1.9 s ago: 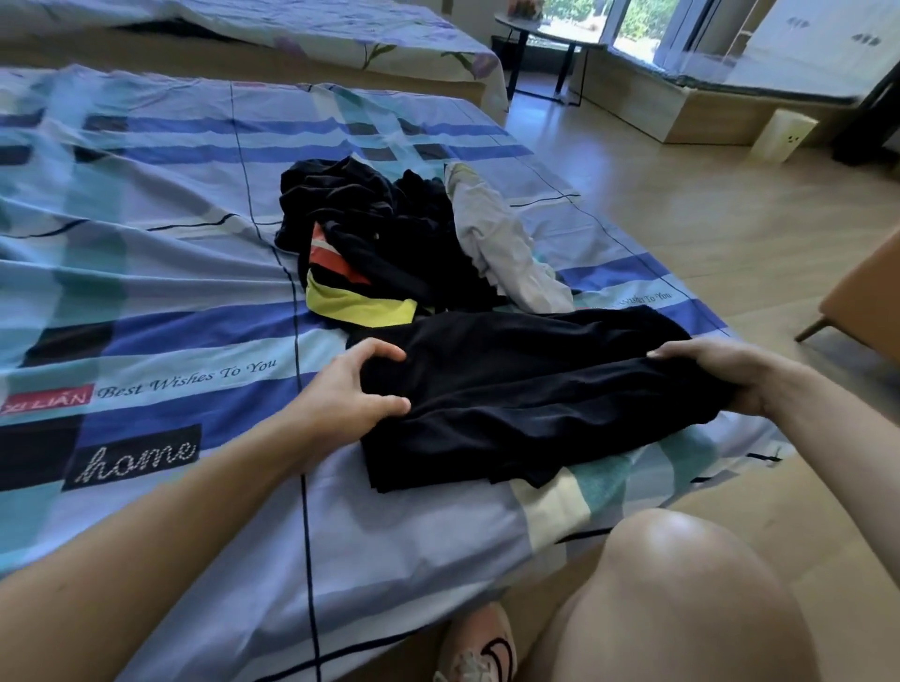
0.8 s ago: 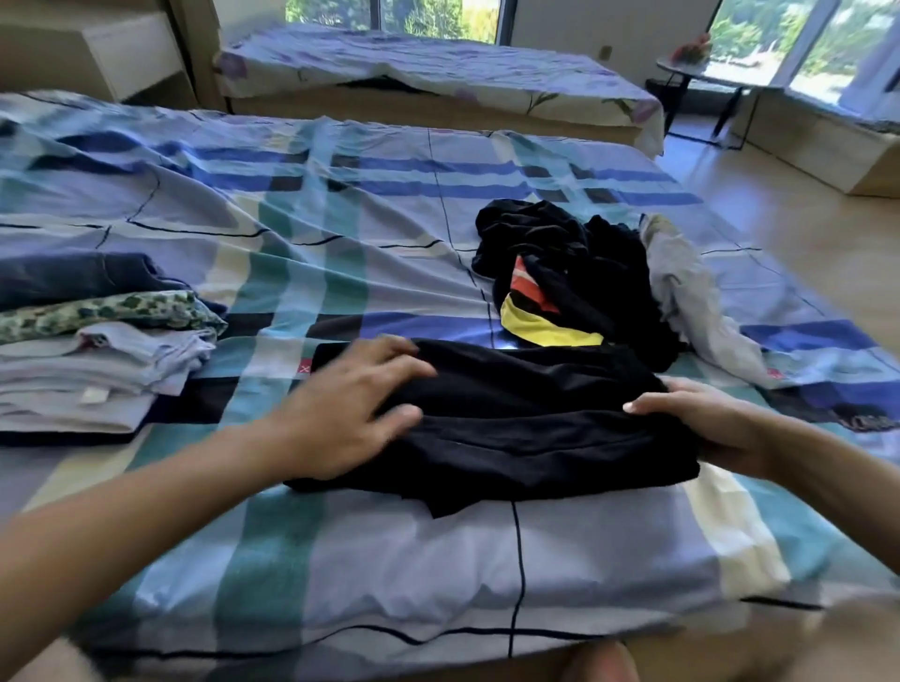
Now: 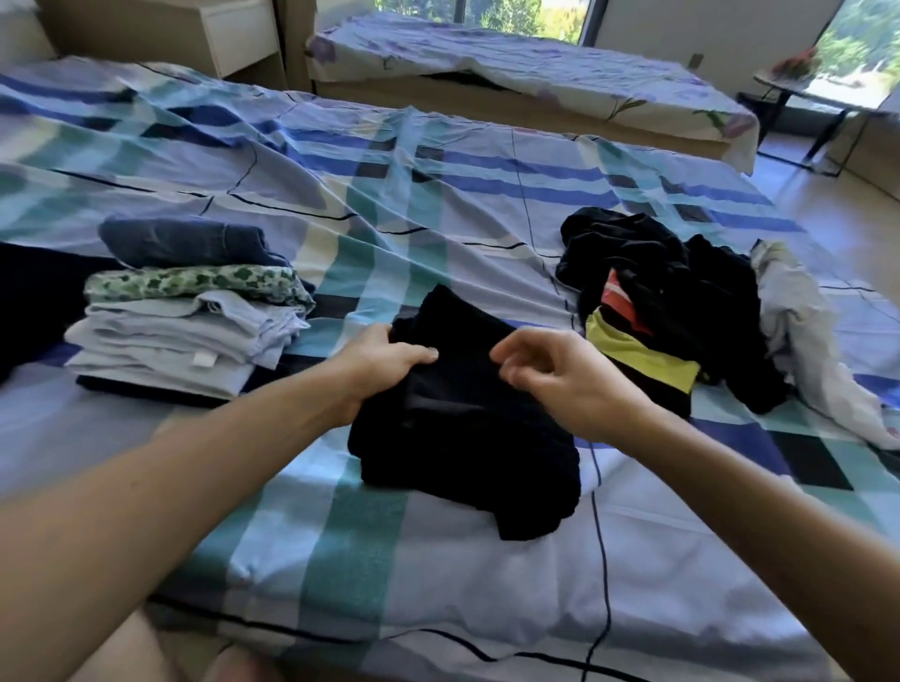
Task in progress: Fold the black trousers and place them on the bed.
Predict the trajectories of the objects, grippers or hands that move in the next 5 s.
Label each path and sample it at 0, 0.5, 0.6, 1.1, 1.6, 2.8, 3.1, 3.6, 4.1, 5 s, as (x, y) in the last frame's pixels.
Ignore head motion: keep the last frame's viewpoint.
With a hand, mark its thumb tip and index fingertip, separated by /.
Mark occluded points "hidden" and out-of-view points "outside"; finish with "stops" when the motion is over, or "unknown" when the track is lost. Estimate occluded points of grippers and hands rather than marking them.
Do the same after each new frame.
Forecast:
black trousers: (464, 422) (459, 432) (463, 430) (477, 430) (477, 443) (126, 259) outside outside stops
folded blue denim shorts: (190, 242) (190, 242) (190, 242) (190, 242) (190, 242) (190, 242) (190, 242) (190, 242) (174, 247) (139, 298)
left hand: (435, 354)/(426, 350) (513, 381)/(529, 345) (544, 367)/(551, 336) (557, 335)/(537, 343) (526, 421)/(523, 378) (89, 224)/(120, 228) outside (46, 250)/(20, 173) (172, 391)/(177, 349) (0, 274)/(52, 288)
right hand: (510, 375)/(492, 362) (492, 450)/(509, 458) (510, 460)/(520, 455) (558, 483)/(576, 486) (544, 395)/(534, 368) (178, 296)/(146, 161) outside (38, 237)/(32, 127) (197, 267)/(191, 244) (104, 364)/(132, 355)

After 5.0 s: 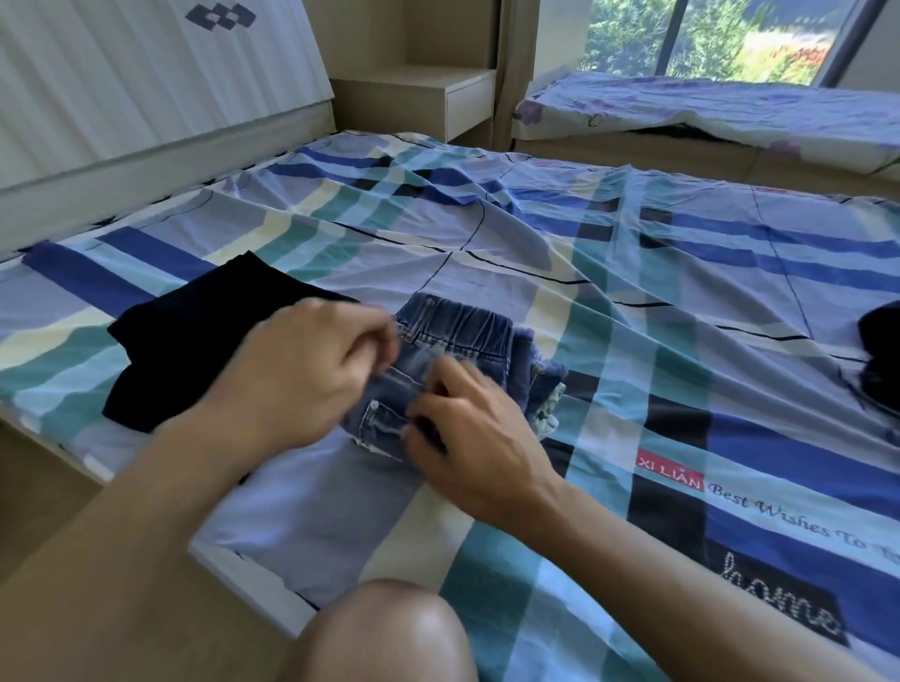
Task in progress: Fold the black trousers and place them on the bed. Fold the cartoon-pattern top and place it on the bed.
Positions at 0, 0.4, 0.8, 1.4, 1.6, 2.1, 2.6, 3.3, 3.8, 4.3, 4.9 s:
yellow cartoon-pattern top: outside outside outside outside outside outside outside (880, 539) (875, 519) (887, 551) outside
folded blue denim shorts: (436, 366) (449, 385) (564, 401) stops
left hand: (369, 344)/(393, 357) (449, 377)/(449, 328) (469, 342)/(456, 309) outside/(892, 420) outside outside outside outside (818, 364)/(849, 374) outside (897, 375)/(872, 378)
right hand: (409, 430)/(423, 421) (442, 399)/(476, 330) (470, 375)/(513, 292) outside outside outside outside outside outside outside outside

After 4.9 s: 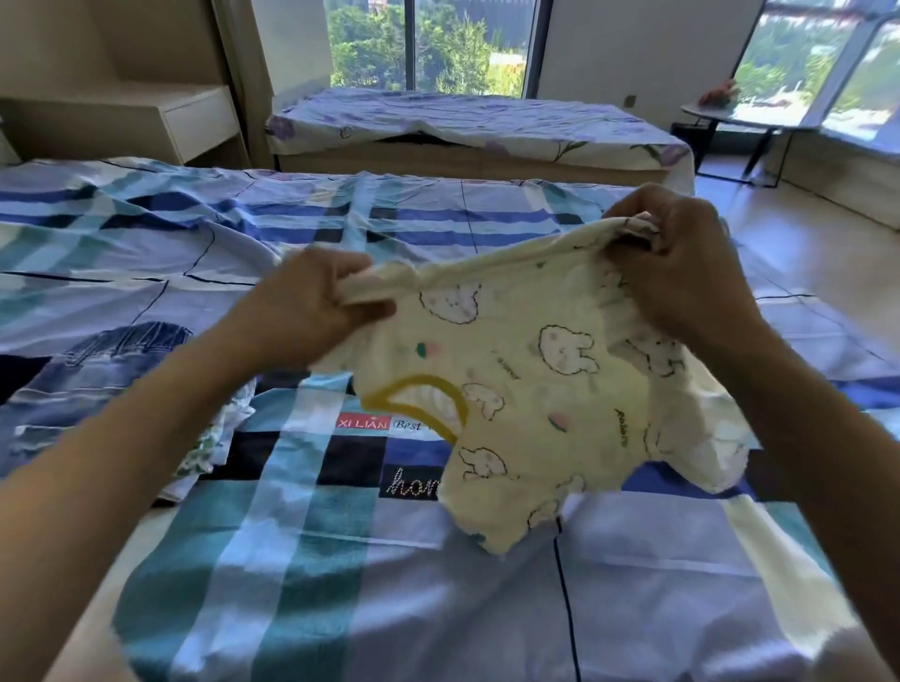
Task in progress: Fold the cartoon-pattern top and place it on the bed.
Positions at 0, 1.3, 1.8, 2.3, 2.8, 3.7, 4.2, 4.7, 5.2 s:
yellow cartoon-pattern top: (541, 380) (428, 484) (442, 477) (440, 482) (425, 489) (422, 492) (423, 490) (424, 488) (432, 448)
left hand: (395, 306)/(386, 311) (487, 382)/(498, 314) (458, 489)/(450, 427) (465, 472)/(459, 423) (312, 380)/(301, 369) (304, 347)/(296, 338) (378, 387)/(378, 379) (367, 347)/(375, 342) (336, 320)/(343, 320)
right hand: (614, 236)/(596, 226) (556, 551)/(553, 554) (522, 390)/(546, 377) (514, 360)/(521, 359) (485, 422)/(474, 406) (453, 436)/(443, 398) (466, 391)/(462, 356) (486, 357)/(486, 358) (497, 326)/(490, 313)

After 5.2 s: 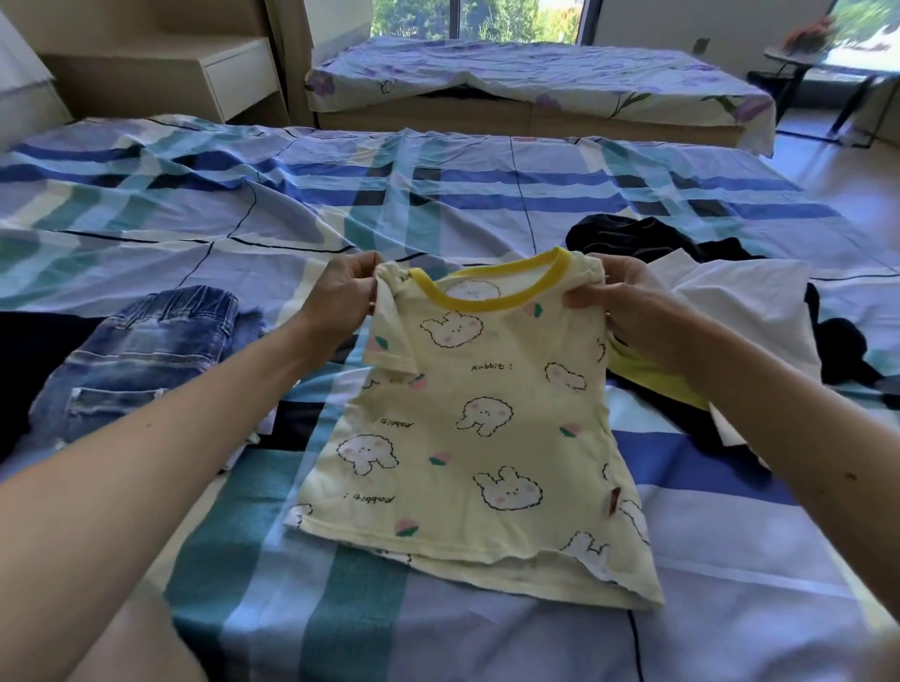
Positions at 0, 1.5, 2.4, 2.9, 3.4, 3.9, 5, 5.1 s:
yellow cartoon-pattern top: (481, 429) (490, 480) (394, 454) (393, 472) (423, 471) (515, 448) (197, 355) (190, 355)
left hand: (384, 290)/(392, 290) (521, 527)/(520, 434) (364, 413)/(370, 388) (441, 476)/(454, 402) (420, 419)/(420, 374) (455, 429)/(477, 422) (100, 345)/(119, 318) (106, 323)/(118, 291)
right hand: (561, 302)/(554, 287) (559, 470)/(611, 425) (468, 484)/(460, 428) (408, 512)/(408, 444) (478, 499)/(433, 468) (567, 413)/(513, 402) (163, 353)/(208, 294) (151, 352)/(205, 287)

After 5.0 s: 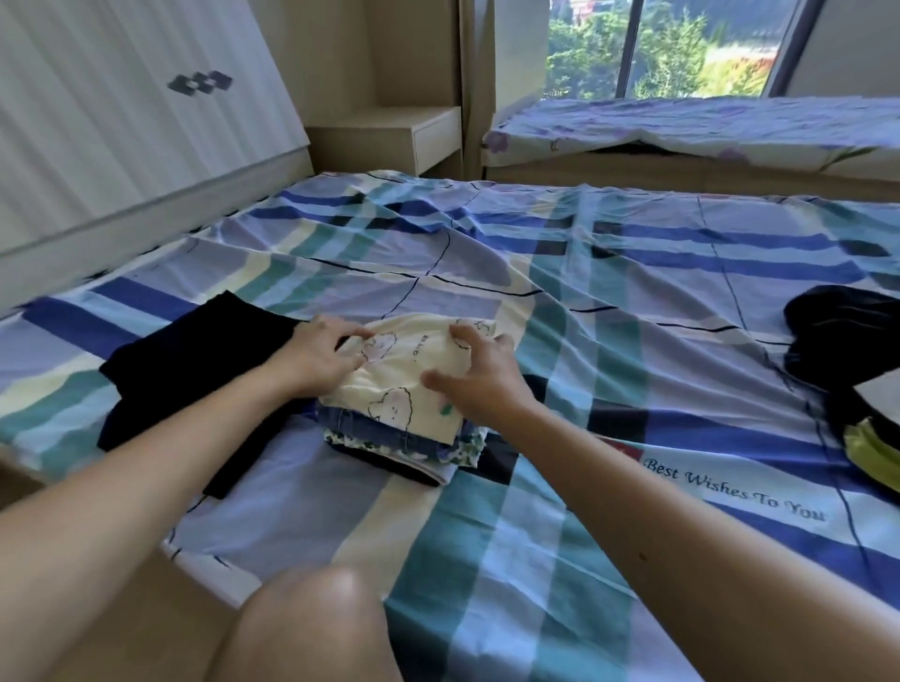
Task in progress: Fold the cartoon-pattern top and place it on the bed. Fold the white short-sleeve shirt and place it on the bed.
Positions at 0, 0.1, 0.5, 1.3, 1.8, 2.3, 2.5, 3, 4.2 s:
white short-sleeve crocodile shirt: (883, 397) (883, 397) (883, 397) outside (875, 420) (833, 409) (785, 441) (882, 512) (874, 558)
left hand: (361, 356)/(374, 336) (377, 340)/(380, 314) (586, 337)/(579, 328) (810, 467)/(790, 451) (752, 345)/(779, 380) (631, 284)/(673, 300) (656, 284)/(692, 298) outside/(842, 375) (674, 301)/(652, 267)
right hand: (419, 372)/(450, 325) (414, 370)/(451, 320) (571, 332)/(601, 280) outside outside/(886, 361) outside outside (827, 423)/(852, 371) outside

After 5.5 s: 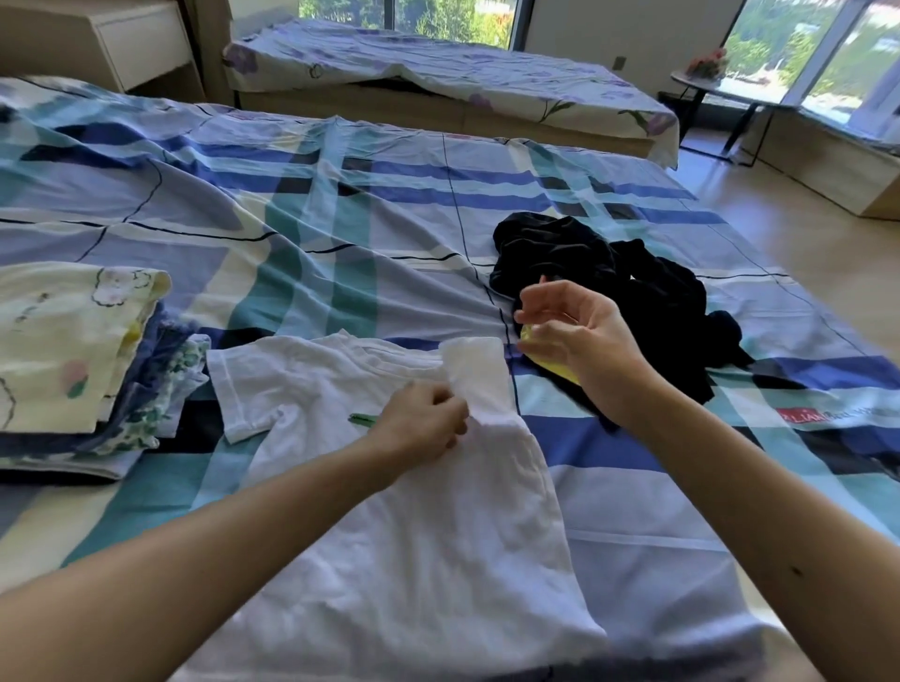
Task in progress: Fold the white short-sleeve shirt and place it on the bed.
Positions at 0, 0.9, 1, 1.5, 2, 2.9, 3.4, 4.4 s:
white short-sleeve crocodile shirt: (408, 506) (390, 515) (391, 518) (387, 522) (412, 516) (407, 433) (408, 442) (422, 455)
left hand: (461, 406)/(468, 422) (277, 372)/(240, 352) (278, 369)/(255, 353) (351, 306)/(340, 292) (364, 354)/(330, 315) (336, 381)/(318, 371) (349, 375)/(321, 397) (419, 509)/(411, 399)
right hand: (531, 337)/(520, 305) (367, 437)/(359, 367) (360, 445)/(350, 375) (350, 443)/(343, 376) (468, 372)/(494, 324) (499, 384)/(522, 368) (484, 386)/(502, 402) (479, 466)/(519, 371)

